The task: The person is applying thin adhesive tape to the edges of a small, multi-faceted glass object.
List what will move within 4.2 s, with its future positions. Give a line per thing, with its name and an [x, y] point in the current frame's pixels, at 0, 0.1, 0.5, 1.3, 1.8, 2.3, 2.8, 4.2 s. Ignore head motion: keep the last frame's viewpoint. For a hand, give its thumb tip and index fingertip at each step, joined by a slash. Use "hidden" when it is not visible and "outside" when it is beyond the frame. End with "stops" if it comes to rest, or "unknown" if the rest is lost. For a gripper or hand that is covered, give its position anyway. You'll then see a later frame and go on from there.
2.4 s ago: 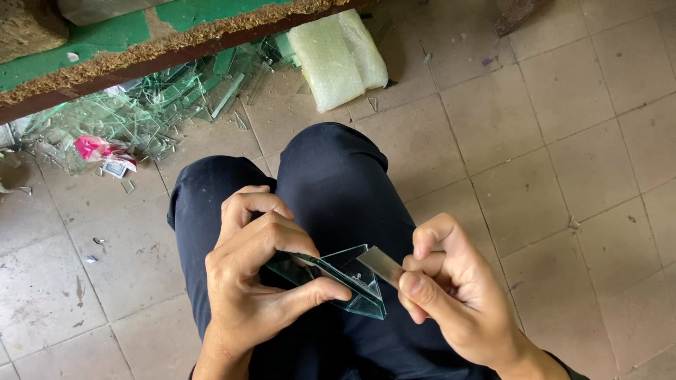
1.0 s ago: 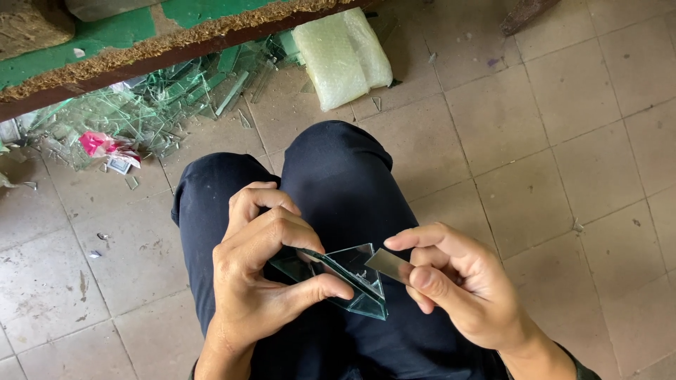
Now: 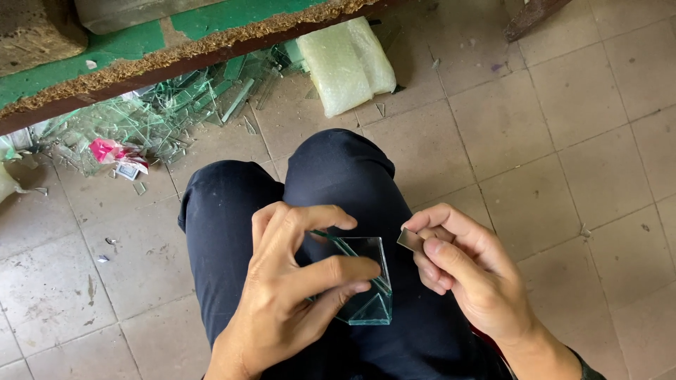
flat metal blade: [413, 242] [409, 241] [383, 249] [379, 267] [387, 275] [395, 284] [402, 292] [386, 281]
left hand: [368, 275]/[374, 277] [371, 278]/[372, 270] [365, 278]/[340, 228] [363, 283]/[325, 246] [360, 284]/[318, 250] [360, 283]/[317, 251] stops
right hand: [429, 243]/[405, 232] [424, 244]/[404, 234] [398, 251]/[381, 238] [395, 269]/[376, 261] [403, 278]/[385, 273] [412, 286]/[397, 287] [417, 294]/[401, 297] [407, 283]/[384, 277]

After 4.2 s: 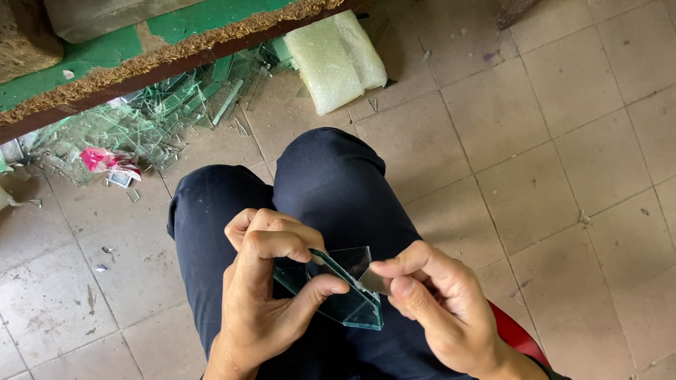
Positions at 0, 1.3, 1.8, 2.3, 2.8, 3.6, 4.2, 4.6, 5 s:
flat metal blade: [378, 281] [399, 292] [382, 274] [392, 291] [383, 279] [373, 269] [369, 268] [368, 265] [373, 270]
left hand: [348, 284]/[303, 260] [348, 288]/[300, 264] [349, 288]/[301, 265] [352, 286]/[331, 261] [347, 265]/[354, 282] [353, 289]/[323, 261] [354, 293]/[323, 261] stops
right hand: [398, 283]/[376, 277] [413, 290]/[395, 291] [402, 277]/[382, 272] [408, 288]/[390, 289] [403, 281]/[383, 277] [395, 271]/[372, 265] [390, 271]/[370, 261] [391, 265]/[370, 259] [395, 267]/[373, 265]

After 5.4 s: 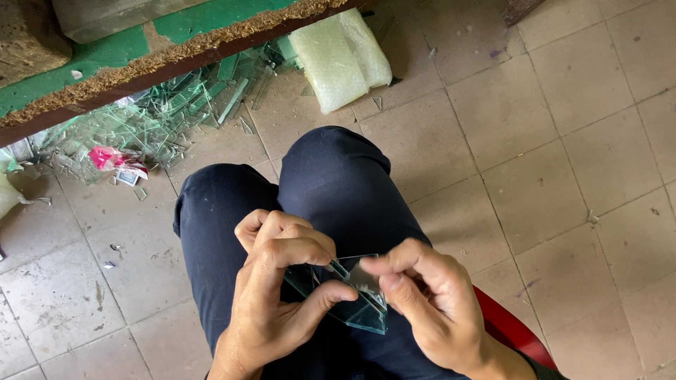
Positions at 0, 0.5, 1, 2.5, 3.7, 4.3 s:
right hand: [387, 278]/[367, 275] [389, 265]/[368, 259] [384, 279]/[362, 277] [399, 281]/[376, 279] [391, 275]/[370, 269] [396, 274]/[374, 270]

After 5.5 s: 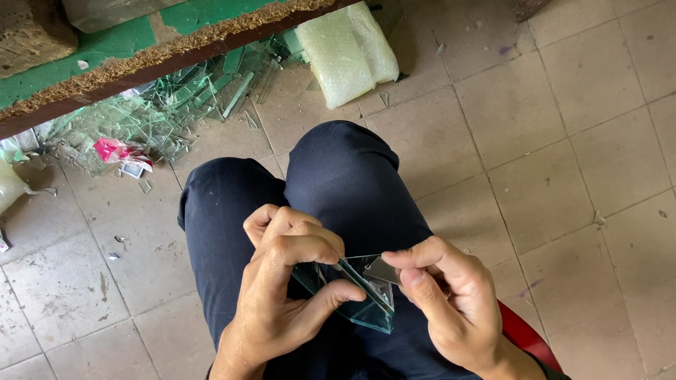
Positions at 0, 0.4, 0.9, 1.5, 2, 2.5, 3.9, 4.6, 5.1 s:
flat metal blade: [384, 271] [392, 270] [386, 277] [385, 277] [380, 280] [383, 275] [381, 275] [381, 285] [384, 277]
right hand: [409, 271]/[386, 265] [415, 270]/[393, 263] [409, 278]/[386, 272] [409, 277]/[387, 273] [404, 279]/[382, 280] [407, 275]/[384, 271] [406, 275]/[383, 269] [407, 284]/[386, 281] [408, 276]/[386, 272]

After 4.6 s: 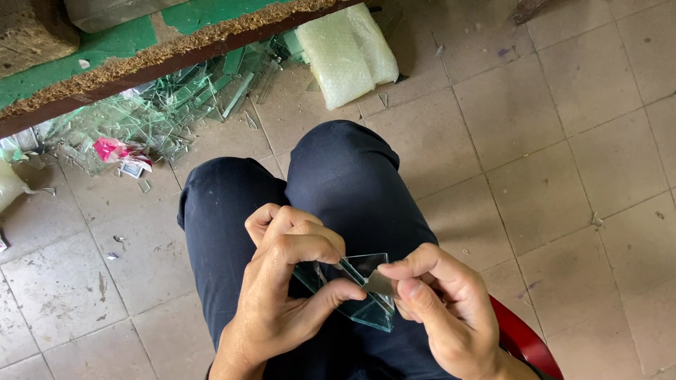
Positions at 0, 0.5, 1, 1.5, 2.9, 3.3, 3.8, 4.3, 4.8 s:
flat metal blade: [381, 284] [384, 276] [399, 261] [373, 266] [383, 275] [381, 284] [383, 287] [378, 272] [374, 283]
left hand: [367, 292]/[333, 260] [369, 294]/[332, 263] [369, 292]/[336, 262] [368, 293]/[334, 262] [369, 293]/[331, 261] [368, 292]/[332, 262] [363, 284]/[368, 275] [353, 276]/[361, 294] [351, 280]/[361, 303]
right hand: [407, 283]/[386, 280] [408, 275]/[386, 271] [425, 262]/[405, 254] [397, 265]/[376, 259] [402, 273]/[386, 271] [401, 283]/[384, 283] [406, 289]/[387, 283] [404, 272]/[383, 266] [398, 280]/[378, 275]

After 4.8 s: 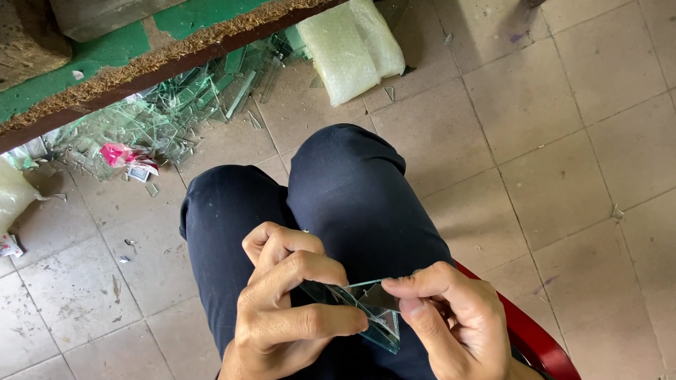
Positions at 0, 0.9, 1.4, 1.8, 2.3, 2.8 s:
small faceted glass object: [356, 310] [362, 311] [363, 310] [364, 311] [365, 314] [270, 302]
flat metal blade: [381, 299] [376, 294] [375, 296] [375, 296] [379, 302] [293, 288]
left hand: [356, 304]/[368, 327] [347, 302]/[371, 330] [349, 304]/[372, 331] [351, 305]/[370, 331] [350, 310]/[373, 335] [275, 316]/[229, 319]
right hand: [407, 296]/[386, 290] [403, 292]/[381, 287] [398, 294]/[379, 290] [398, 294]/[380, 288] [402, 301]/[383, 297] [321, 277]/[301, 279]

